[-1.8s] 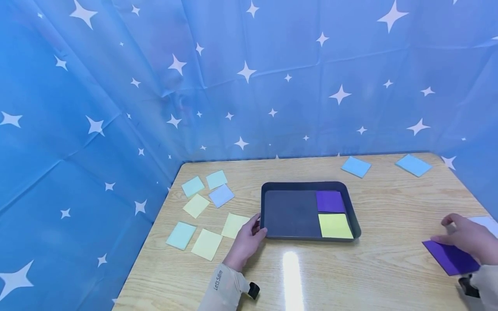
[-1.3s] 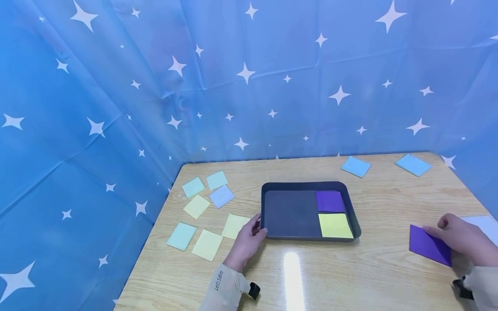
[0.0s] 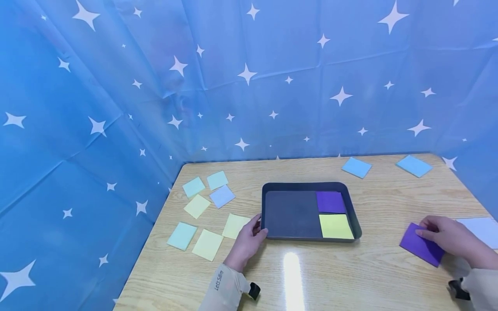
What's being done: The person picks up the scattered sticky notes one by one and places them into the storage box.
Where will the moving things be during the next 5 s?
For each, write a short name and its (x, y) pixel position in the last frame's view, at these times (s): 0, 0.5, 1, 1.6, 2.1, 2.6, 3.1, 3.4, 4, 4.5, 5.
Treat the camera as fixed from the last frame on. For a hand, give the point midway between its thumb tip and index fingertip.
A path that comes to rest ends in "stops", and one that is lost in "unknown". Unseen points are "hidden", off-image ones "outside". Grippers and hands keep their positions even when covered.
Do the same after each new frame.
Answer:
purple sticky note pad: (423, 244) (413, 235) (390, 217) (367, 201) (346, 200) (340, 200) (335, 200) (333, 200) stops
right hand: (426, 232) (416, 217) (398, 201) (375, 187) (351, 188) (344, 188) (342, 189) (339, 189) (336, 188) (336, 191) (338, 192)

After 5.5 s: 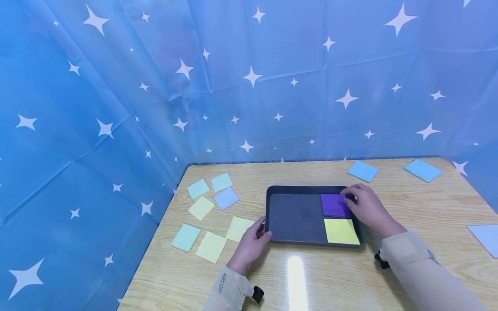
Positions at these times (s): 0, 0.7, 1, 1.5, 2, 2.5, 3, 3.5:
right hand: (350, 198) (361, 201) (363, 202) (370, 205) (380, 207) (394, 210) (413, 216) (431, 218)

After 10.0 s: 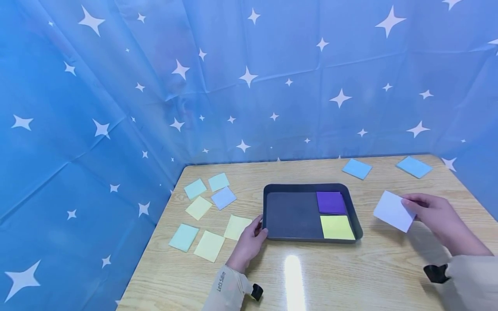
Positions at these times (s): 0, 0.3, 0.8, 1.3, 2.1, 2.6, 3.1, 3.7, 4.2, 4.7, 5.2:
pale lavender sticky note pad: (395, 212) (384, 206) (368, 203) (353, 205) (326, 213) (317, 219) (311, 222) (307, 226) stops
right hand: (410, 199) (398, 195) (380, 191) (364, 192) (336, 201) (326, 208) (319, 213) stops

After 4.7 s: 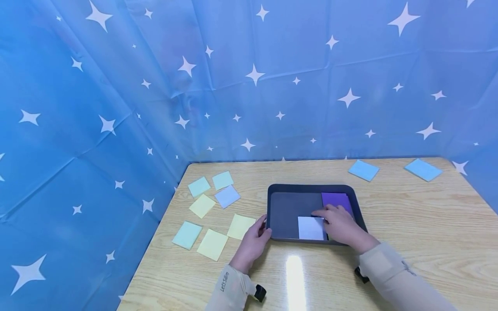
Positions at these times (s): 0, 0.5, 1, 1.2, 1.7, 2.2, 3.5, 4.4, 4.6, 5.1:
right hand: (325, 219) (326, 218) (342, 207) (348, 204) (360, 200) (368, 198) (372, 189) (371, 186) (371, 189) (372, 192)

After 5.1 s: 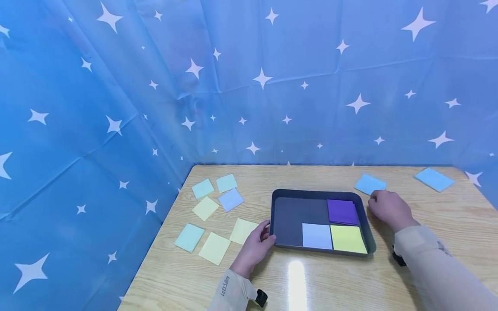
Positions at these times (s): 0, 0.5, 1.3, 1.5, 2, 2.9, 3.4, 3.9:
sky blue sticky note pad: (370, 185) (371, 192) (377, 190) (376, 188) (377, 190) (364, 184) (336, 194) (325, 204)
right hand: (380, 200) (376, 194) (381, 196) (386, 192) (395, 189) (380, 177) (348, 185) (334, 193)

